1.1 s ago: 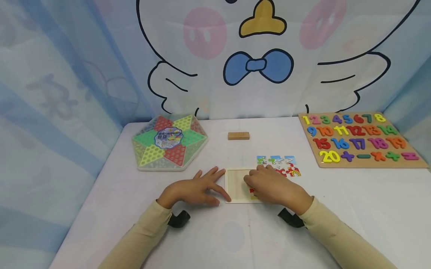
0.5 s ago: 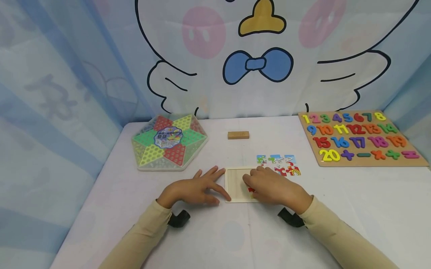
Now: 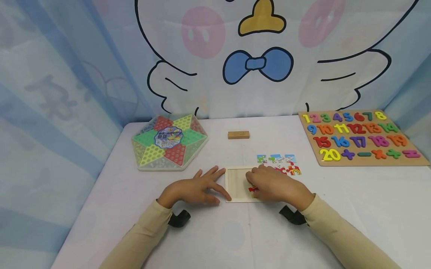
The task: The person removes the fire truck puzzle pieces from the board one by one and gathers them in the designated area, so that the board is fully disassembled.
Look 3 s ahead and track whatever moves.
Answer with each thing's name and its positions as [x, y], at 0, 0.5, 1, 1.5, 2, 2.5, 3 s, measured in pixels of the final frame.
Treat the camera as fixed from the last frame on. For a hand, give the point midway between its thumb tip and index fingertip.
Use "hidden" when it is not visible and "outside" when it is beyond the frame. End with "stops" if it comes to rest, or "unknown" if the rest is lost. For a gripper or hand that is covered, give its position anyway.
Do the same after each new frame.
red and yellow fire truck puzzle piece: [254, 190] [255, 190] [252, 190] [251, 187] [293, 180] [302, 184] [299, 184]
right hand: [255, 190] [253, 189] [251, 189] [251, 188] [288, 180] [297, 184] [294, 182]

